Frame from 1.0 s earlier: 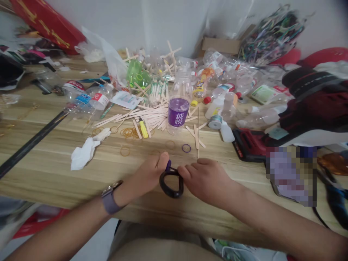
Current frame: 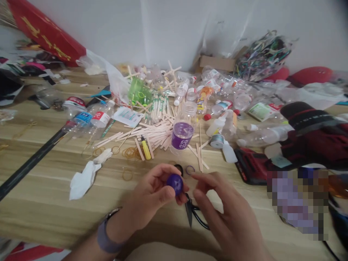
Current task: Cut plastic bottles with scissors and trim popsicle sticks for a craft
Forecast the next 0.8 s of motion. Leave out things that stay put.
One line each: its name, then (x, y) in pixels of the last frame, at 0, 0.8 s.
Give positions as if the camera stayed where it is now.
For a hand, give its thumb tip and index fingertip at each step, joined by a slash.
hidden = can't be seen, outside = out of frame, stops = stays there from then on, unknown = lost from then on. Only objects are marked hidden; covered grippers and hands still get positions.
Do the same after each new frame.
purple bottle cap: (175, 184) (191, 204)
left hand: (174, 191)/(180, 179) (192, 206)/(194, 203)
right hand: (193, 188)/(187, 178) (204, 203)/(196, 191)

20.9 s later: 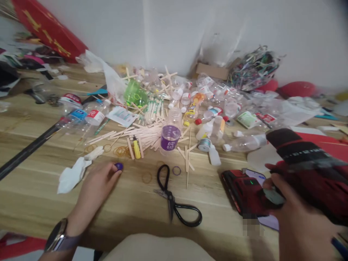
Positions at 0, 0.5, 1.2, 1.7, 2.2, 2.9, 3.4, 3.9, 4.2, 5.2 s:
black-handled scissors: (171, 200) (171, 200) (171, 200) (169, 195) (174, 199) (200, 163) (195, 169) (169, 190) stops
clear bottle with purple label: (171, 135) (171, 135) (171, 135) (157, 134) (140, 157) (146, 169) (146, 173) (146, 167) stops
red and black cordless drill: (299, 178) (285, 168) (267, 155) stops
left hand: (121, 171)/(116, 175) (123, 170)/(120, 172) (166, 154)/(151, 128) (165, 135)/(155, 122) (134, 144)/(145, 141) (138, 152)/(153, 159) (138, 157)/(154, 156) (140, 152)/(156, 155) (139, 152)/(151, 156) (140, 157)/(150, 155)

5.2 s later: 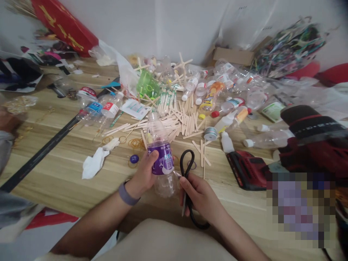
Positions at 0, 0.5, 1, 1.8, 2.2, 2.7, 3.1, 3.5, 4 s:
black-handled scissors: (186, 186) (187, 186) (197, 181) (200, 177) (202, 178) (224, 175) (200, 185) (196, 184) (198, 181)
clear bottle with purple label: (161, 159) (165, 162) (168, 167) (177, 178) (178, 178) (176, 173) (174, 171) (175, 171) (179, 177)
left hand: (159, 150)/(166, 148) (165, 154)/(170, 150) (166, 155)/(173, 150) (178, 191)/(184, 157) (184, 192)/(188, 158) (182, 181)/(180, 151) (176, 169)/(179, 151) (175, 164)/(177, 150) (181, 172)/(180, 153)
right hand: (178, 176)/(182, 190) (179, 176)/(182, 191) (187, 172)/(190, 186) (187, 178)/(191, 189) (187, 177)/(192, 189) (204, 169)/(202, 179) (204, 180)/(191, 166) (203, 181)/(194, 158) (201, 176)/(191, 157)

